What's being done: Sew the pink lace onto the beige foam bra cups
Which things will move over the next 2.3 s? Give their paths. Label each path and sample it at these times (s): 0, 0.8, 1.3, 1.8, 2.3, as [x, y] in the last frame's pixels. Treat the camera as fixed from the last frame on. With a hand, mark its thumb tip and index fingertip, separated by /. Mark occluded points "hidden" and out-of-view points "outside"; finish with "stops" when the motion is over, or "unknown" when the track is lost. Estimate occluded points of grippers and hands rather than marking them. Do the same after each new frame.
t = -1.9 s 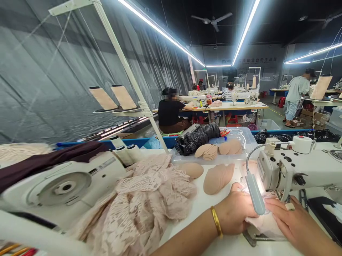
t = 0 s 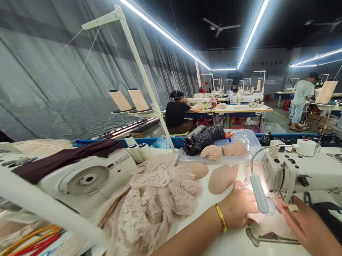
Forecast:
beige foam bra cup with pink lace: [267, 215] [259, 205] [256, 190] [250, 182] [246, 177]
left hand: [253, 215]/[257, 217] [266, 240]/[257, 237] [261, 218]/[255, 220] [241, 174]/[247, 172] [236, 159]/[238, 159]
right hand: [284, 212]/[275, 205] [280, 232]/[276, 242] [278, 219]/[268, 220] [279, 217]/[268, 211] [277, 214]/[268, 208]

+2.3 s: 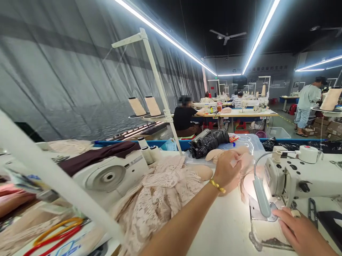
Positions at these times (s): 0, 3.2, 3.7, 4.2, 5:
dark metal thread snips: [313, 212] [314, 218] [297, 246] outside outside
sheer pink lace cup piece: hidden outside [198, 244] outside [253, 240]
left hand: [240, 163]/[242, 164] [223, 255]/outside [201, 210]/[202, 192] outside/[247, 219] [222, 231]/[229, 199]
right hand: [281, 221]/[272, 214] [324, 227]/[305, 215] unknown

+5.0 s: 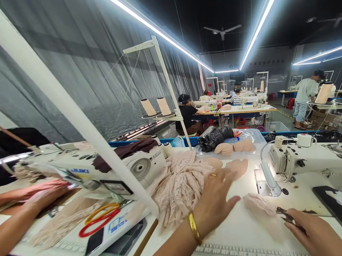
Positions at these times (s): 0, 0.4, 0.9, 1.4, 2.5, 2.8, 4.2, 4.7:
sheer pink lace cup piece: [261, 204] [275, 206] [256, 223] [255, 216] [263, 233] [263, 242] [265, 200] [269, 200]
pink lace fabric: hidden hidden [209, 200] [212, 201] [211, 201] [211, 201] [219, 195] [223, 194]
left hand: [237, 201]/[240, 178] [265, 200]/[262, 209] [251, 202]/[242, 202] [226, 162]/[223, 158] [272, 246]/[262, 192] outside/[265, 226] [263, 206]/[258, 208] [264, 205]/[263, 207]
right hand: [287, 222]/[285, 220] [293, 225]/[288, 208] [272, 203]/[271, 211] [268, 199]/[267, 209] [265, 221]/[263, 236] [269, 222]/[272, 239] [277, 202]/[265, 202] [280, 208]/[274, 215]

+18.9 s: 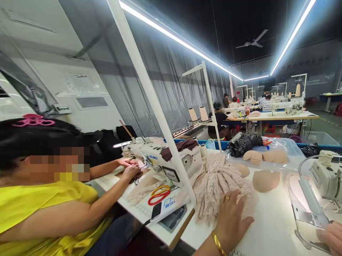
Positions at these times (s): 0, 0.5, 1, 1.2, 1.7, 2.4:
sheer pink lace cup piece: hidden [286, 255] [278, 232] [276, 226] [306, 249] [291, 244]
beige foam bra cup: [266, 181] [266, 181] [266, 179] [267, 181] [282, 228] [289, 219]
left hand: [248, 219]/[246, 202] [275, 240]/[270, 243] [266, 192]/[265, 177] [262, 186]/[265, 178] [267, 210]/[265, 211] [273, 218]/[274, 216]

